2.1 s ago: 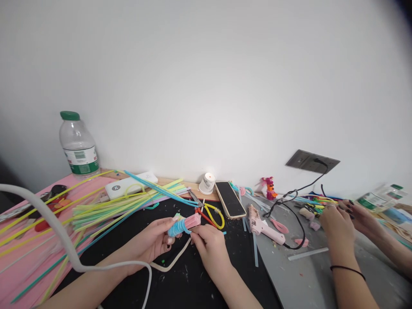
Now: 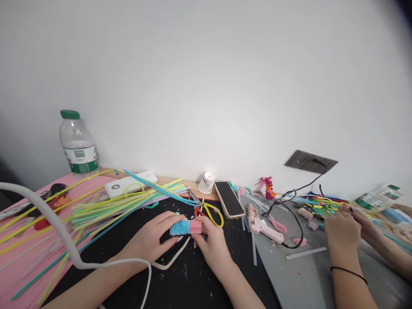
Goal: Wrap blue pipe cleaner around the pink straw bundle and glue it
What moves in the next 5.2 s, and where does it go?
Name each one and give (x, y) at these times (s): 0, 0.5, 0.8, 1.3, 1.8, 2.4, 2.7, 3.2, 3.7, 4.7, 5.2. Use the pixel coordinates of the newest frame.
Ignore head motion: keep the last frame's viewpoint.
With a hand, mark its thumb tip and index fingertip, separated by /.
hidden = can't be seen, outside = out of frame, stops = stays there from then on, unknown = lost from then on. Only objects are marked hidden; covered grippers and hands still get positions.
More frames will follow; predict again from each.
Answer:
pink bundle wrapped with blue pipe cleaner: (185, 227) (184, 226) (182, 226) (181, 227) (181, 227) (180, 226) (178, 228) (179, 225) (179, 225) (180, 225) (175, 215)
left hand: (180, 236)/(188, 218) (177, 235)/(187, 218) (177, 233)/(185, 220) (178, 233)/(186, 224) (177, 232)/(184, 223) (177, 230)/(185, 222) (180, 230)/(184, 223) (176, 227)/(175, 226) (176, 227)/(184, 223) (178, 226)/(181, 224) (174, 218)/(175, 213)
right hand: (193, 233)/(190, 226) (193, 235)/(192, 211) (193, 236)/(191, 216) (192, 237)/(189, 223) (191, 238)/(187, 224) (193, 232)/(185, 232) (192, 233)/(184, 233) (192, 234)/(182, 236) (193, 232)/(185, 236) (217, 214)/(214, 205) (262, 226)/(263, 211)

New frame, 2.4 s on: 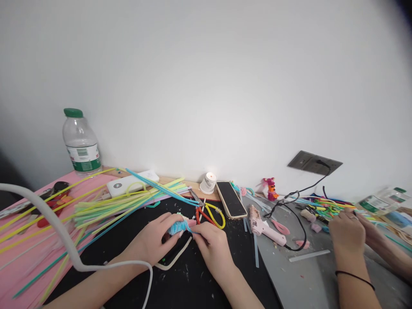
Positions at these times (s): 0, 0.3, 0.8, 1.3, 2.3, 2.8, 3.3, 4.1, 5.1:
pink bundle wrapped with blue pipe cleaner: (182, 227) (180, 228) (180, 226) (181, 225) (181, 225) (177, 215) (178, 217) (179, 219) (177, 214)
pink hot glue gun: (263, 227) (263, 227) (263, 227) (263, 227) (263, 227) (260, 226) (260, 225) (264, 226) (270, 209)
left hand: (179, 230)/(186, 222) (181, 231)/(185, 223) (178, 228)/(177, 226) (177, 227)/(185, 223) (179, 226)/(183, 224) (176, 218)/(176, 213) (174, 220)/(176, 208) (175, 222)/(179, 216) (173, 219)/(178, 212)
right hand: (195, 233)/(186, 233) (193, 234)/(185, 234) (194, 234)/(184, 236) (195, 233)/(187, 236) (219, 214)/(216, 206) (264, 227)/(265, 213) (267, 230)/(266, 214) (234, 213)/(228, 206) (253, 215)/(250, 209)

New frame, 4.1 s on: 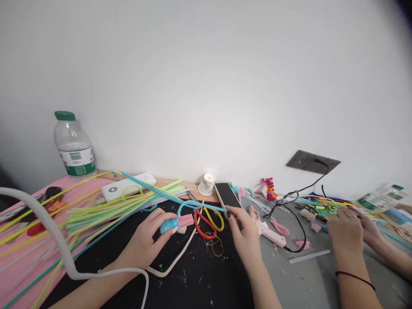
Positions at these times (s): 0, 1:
pink hot glue gun: (263, 228) (269, 211)
right hand: (233, 215)/(226, 208) (252, 216)/(249, 210)

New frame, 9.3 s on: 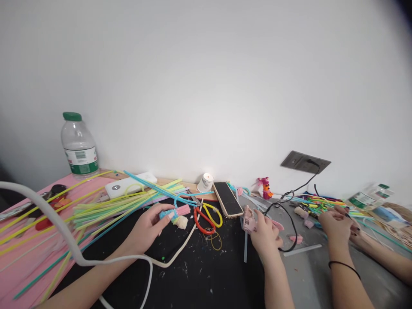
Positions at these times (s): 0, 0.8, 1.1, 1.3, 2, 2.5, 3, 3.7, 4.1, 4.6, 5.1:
pink bundle wrapped with blue pipe cleaner: (174, 213) (182, 223) (180, 218) (179, 217) (184, 219) (186, 223) (187, 225) (187, 231) stops
left hand: (174, 213)/(176, 209) (178, 227)/(184, 220) (175, 220)/(180, 214) (176, 218)/(179, 212) (180, 216)/(179, 213) (181, 218)/(184, 216) (182, 218)/(181, 226) (184, 219)/(190, 227) (183, 218)/(186, 230) (184, 220)/(181, 237) (183, 239)/(188, 224)
right hand: (254, 217)/(253, 211) (211, 225)/(201, 223) (203, 232)/(193, 231) (201, 234)/(189, 233) (200, 233)/(189, 233) (199, 234)/(190, 233) (200, 233)/(194, 235) (201, 237)/(195, 216) (200, 236)/(195, 220) (199, 237)/(198, 231) (198, 235)/(197, 229)

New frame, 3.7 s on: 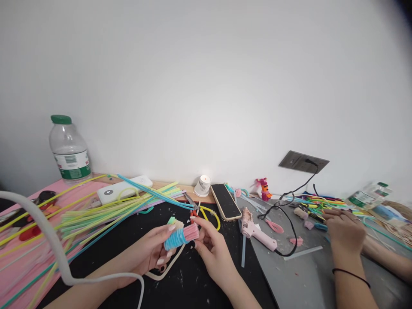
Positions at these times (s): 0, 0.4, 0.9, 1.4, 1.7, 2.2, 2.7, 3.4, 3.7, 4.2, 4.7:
pink bundle wrapped with blue pipe cleaner: (182, 237) (180, 238) (181, 239) (182, 237) (181, 239) (179, 237) (179, 236) (176, 233) (178, 241) (185, 262) (175, 232)
left hand: (178, 224)/(185, 232) (177, 223)/(181, 236) (179, 225)/(175, 244) (177, 245)/(183, 229) (176, 245)/(182, 232) (178, 242)/(183, 233) (176, 240)/(182, 234) (174, 237)/(180, 231) (177, 243)/(183, 242) (177, 261)/(186, 263) (175, 235)/(178, 229)
right hand: (196, 243)/(190, 221) (196, 242)/(190, 225) (195, 243)/(193, 236) (193, 241)/(193, 235) (191, 243)/(191, 238) (191, 243)/(188, 227) (192, 246)/(193, 219) (193, 242)/(188, 237) (191, 247)/(191, 248) (198, 233)/(202, 244) (253, 215)/(254, 209)

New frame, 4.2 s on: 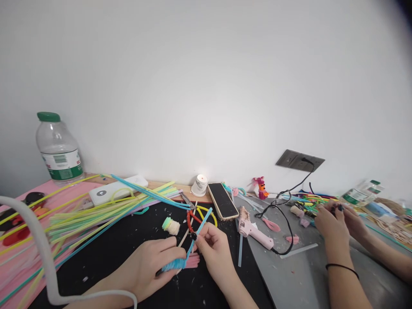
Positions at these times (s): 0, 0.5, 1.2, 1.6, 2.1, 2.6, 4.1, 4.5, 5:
pink bundle wrapped with blue pipe cleaner: (180, 264) (171, 232) (167, 226) (169, 228) (170, 232) (170, 233) (169, 227) (169, 228) (169, 231)
pink hot glue gun: (250, 228) (250, 228) (248, 225) (251, 209) (204, 233) stops
left hand: (173, 262)/(182, 264) (170, 236)/(174, 229) (169, 229)/(169, 223) (168, 230)/(171, 226) (169, 236)/(174, 230) (169, 237)/(174, 231) (171, 228)/(169, 224) (171, 229)/(169, 225) (170, 234)/(170, 227)
right hand: (194, 233)/(198, 244) (250, 214)/(251, 208) (255, 236)/(253, 223) (243, 215)/(240, 213) (202, 244)/(196, 238) (203, 245)/(193, 238) (199, 245)/(194, 244) (202, 246)/(194, 245) (204, 246)/(194, 243)

